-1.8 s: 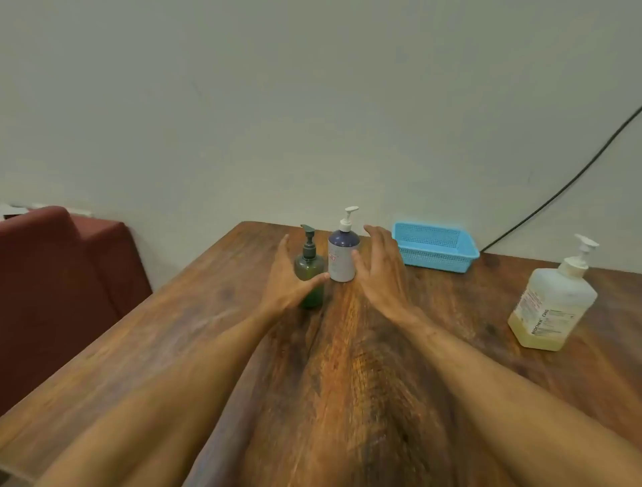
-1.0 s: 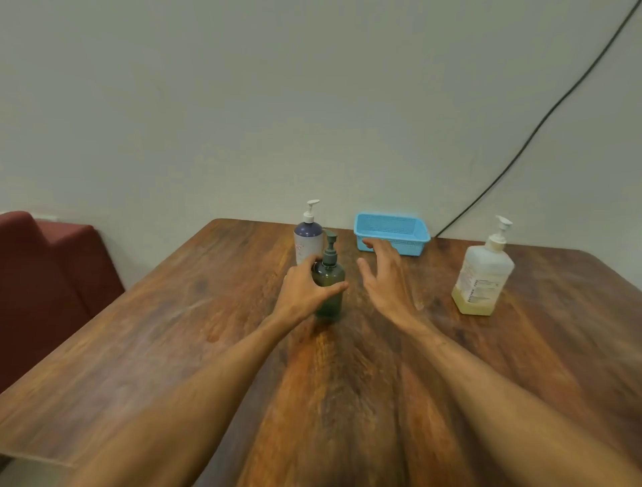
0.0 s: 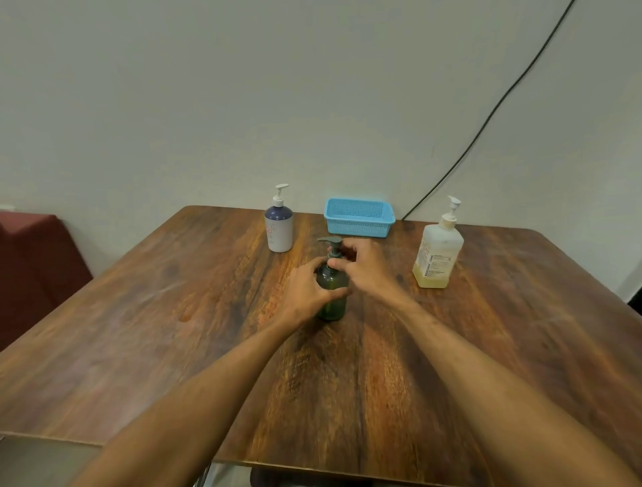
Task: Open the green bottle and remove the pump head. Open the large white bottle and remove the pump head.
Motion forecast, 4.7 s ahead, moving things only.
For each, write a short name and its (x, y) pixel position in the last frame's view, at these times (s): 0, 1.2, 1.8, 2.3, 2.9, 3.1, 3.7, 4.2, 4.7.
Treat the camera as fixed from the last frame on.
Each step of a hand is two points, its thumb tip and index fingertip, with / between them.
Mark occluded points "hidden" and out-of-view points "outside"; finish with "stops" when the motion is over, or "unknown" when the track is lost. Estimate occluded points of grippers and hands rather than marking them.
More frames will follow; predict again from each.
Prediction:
green bottle: (332, 292) (306, 292) (310, 289) (308, 290) stops
green pump head with yellow tube: (334, 249) (365, 210) (397, 239) (390, 296) (375, 314) (375, 322) stops
left hand: (352, 289)/(334, 258) (326, 289)/(308, 258) (329, 288)/(308, 259) (326, 288)/(306, 261) (330, 293)/(304, 261) (328, 286)/(296, 251) (398, 251)/(374, 219) (452, 257)/(434, 224) (445, 258)/(426, 234)
right hand: (329, 261)/(329, 251) (362, 218)/(362, 211) (390, 238)/(393, 234) (380, 303)/(392, 297) (369, 323)/(381, 313) (362, 311)/(379, 306) (444, 234)/(451, 232) (429, 218)/(443, 223) (432, 227)/(436, 218)

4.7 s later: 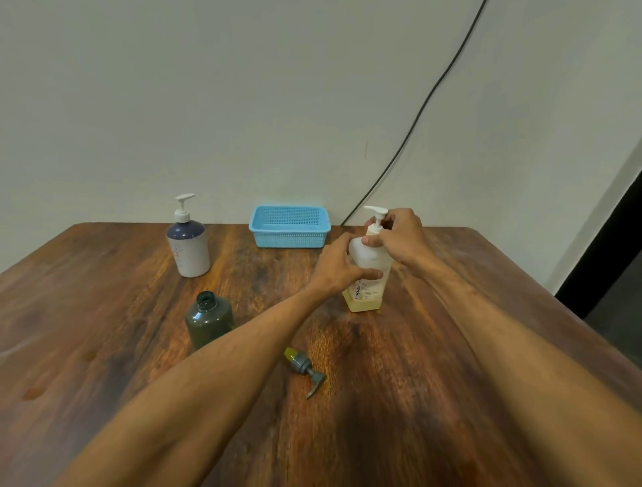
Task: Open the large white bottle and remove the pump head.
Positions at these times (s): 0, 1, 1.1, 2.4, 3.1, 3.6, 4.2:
large white bottle: (367, 275) (348, 329) (345, 333) (342, 339) (339, 340) stops
white pump head with tube: (376, 224) (362, 250) (361, 255) (402, 189) (435, 169) (445, 182) (499, 211)
left hand: (381, 273)/(360, 246) (371, 311)/(341, 271) (370, 316)/(340, 276) (360, 323)/(334, 282) stops
right hand: (365, 239)/(368, 228) (360, 269)/(358, 235) (348, 276)/(356, 238) (387, 198)/(399, 183) (411, 174)/(425, 163) (418, 184)/(433, 174) (461, 195)/(486, 201)

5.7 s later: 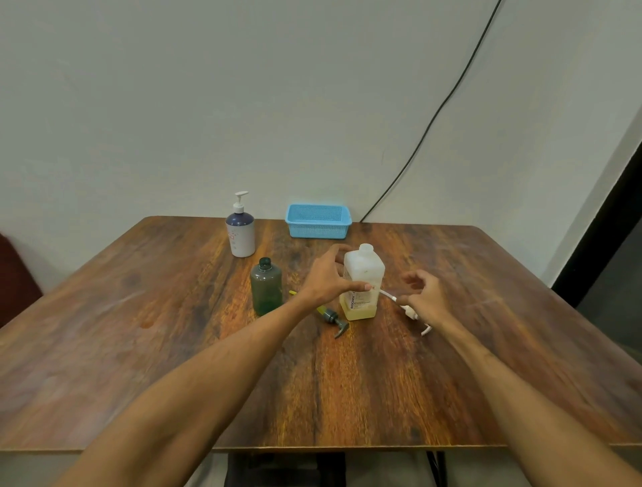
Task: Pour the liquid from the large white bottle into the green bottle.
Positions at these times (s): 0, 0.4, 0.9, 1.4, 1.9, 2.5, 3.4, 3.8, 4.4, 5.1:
green bottle: (266, 288) (266, 288) (266, 288) (267, 287) (281, 266) (291, 269) stops
large white bottle: (361, 283) (361, 284) (357, 285) (340, 264) (332, 256) (341, 253) (340, 243) (340, 241) (341, 239) (341, 234)
left hand: (371, 287)/(350, 250) (353, 272)/(332, 232) (285, 264)/(266, 249) (284, 290)/(264, 266) (296, 268)/(277, 245) (306, 273)/(294, 248) (307, 273)/(297, 248) stops
right hand: (394, 303)/(400, 281) (356, 297)/(370, 257) (338, 292)/(363, 259) (322, 272)/(344, 236) (306, 269)/(326, 226) (323, 274)/(331, 230) (334, 263)/(330, 219) (337, 262)/(330, 217) stops

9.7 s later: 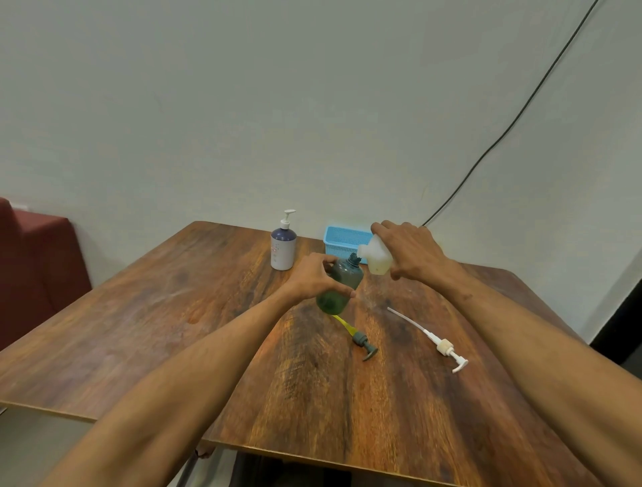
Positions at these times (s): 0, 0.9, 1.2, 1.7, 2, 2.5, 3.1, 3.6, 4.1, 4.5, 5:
right hand: (389, 276)/(377, 235) (387, 273)/(375, 233) (387, 273)/(375, 234) (386, 272)/(376, 234) (388, 272)/(376, 233) (387, 271)/(375, 233) (388, 271)/(376, 233) (391, 268)/(376, 231) (390, 267)/(376, 230) (393, 265)/(376, 229) (391, 261)/(376, 229)

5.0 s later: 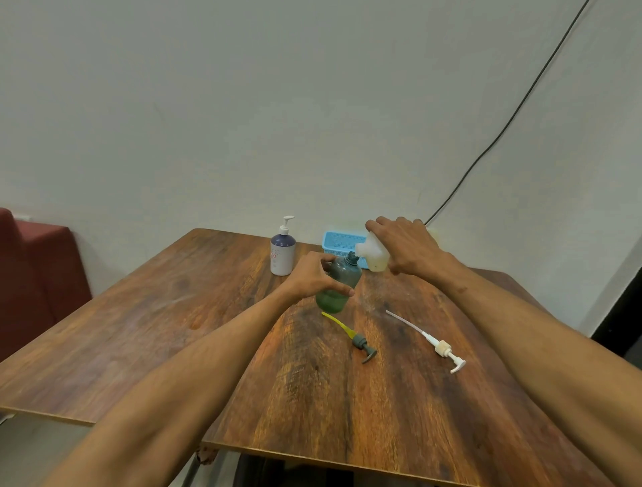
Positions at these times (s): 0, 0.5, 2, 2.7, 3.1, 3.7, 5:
green bottle: (338, 283) (339, 283) (340, 283) (339, 281) (338, 283) (340, 281) (321, 294)
large white bottle: (386, 250) (386, 250) (386, 249) (385, 248) (384, 250) (384, 253) (400, 299)
left hand: (354, 291)/(344, 264) (355, 289)/(344, 263) (355, 290)/(346, 264) (356, 288)/(345, 264) (354, 290)/(346, 265) (355, 287)/(349, 265) (335, 299)/(324, 275)
right hand: (389, 264)/(373, 233) (388, 263)/(372, 232) (388, 265)/(374, 233) (389, 262)/(372, 231) (388, 264)/(373, 233) (383, 279)/(378, 236) (382, 303)/(409, 275)

